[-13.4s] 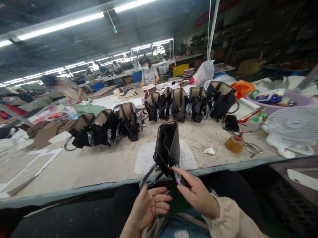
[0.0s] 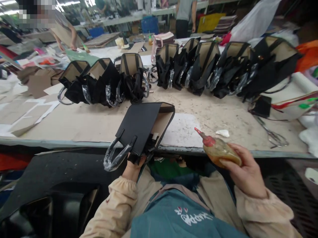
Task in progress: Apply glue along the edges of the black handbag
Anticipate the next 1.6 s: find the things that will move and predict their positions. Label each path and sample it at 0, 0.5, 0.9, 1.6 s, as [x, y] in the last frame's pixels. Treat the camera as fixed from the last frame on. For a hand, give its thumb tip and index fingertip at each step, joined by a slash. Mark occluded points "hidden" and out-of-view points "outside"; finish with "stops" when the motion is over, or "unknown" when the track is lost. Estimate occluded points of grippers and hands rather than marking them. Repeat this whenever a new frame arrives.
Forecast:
amber glue bottle with red nozzle: [220, 151] [210, 156] [204, 163] [191, 162]
right hand: [221, 159]/[228, 146] [217, 160]/[224, 151] [210, 164]/[214, 155] [196, 162]/[197, 155]

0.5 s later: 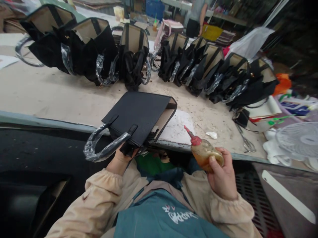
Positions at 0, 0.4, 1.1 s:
amber glue bottle with red nozzle: [205, 153] [203, 159] [191, 157]
right hand: [212, 158]/[218, 151] [210, 161]/[216, 152] [196, 158]/[200, 151]

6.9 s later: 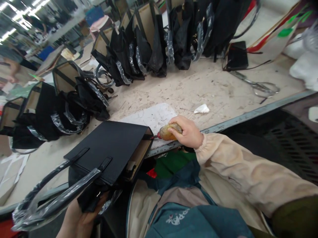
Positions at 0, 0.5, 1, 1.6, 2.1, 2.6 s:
black handbag with plastic-wrapped handles: [114, 152] [113, 152] [112, 152] [113, 153] [110, 152] [113, 137]
right hand: [169, 130]/[169, 126] [169, 127]/[169, 124] [170, 124]/[170, 121] [165, 129]/[165, 126] [165, 132]/[162, 130] [163, 128]/[162, 126]

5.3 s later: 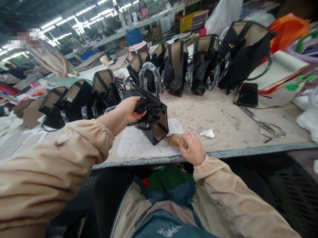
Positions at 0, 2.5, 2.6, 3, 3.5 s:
black handbag with plastic-wrapped handles: [150, 118] [148, 134] [143, 138] [139, 144] [139, 145]
amber glue bottle with red nozzle: [177, 141] [194, 123] [194, 123] [195, 125] [198, 130]
left hand: [144, 101]/[143, 98] [125, 125]/[124, 127] [120, 128]/[119, 130] [120, 132]/[120, 135] unknown
right hand: [178, 141]/[178, 138] [189, 129]/[195, 125] unknown

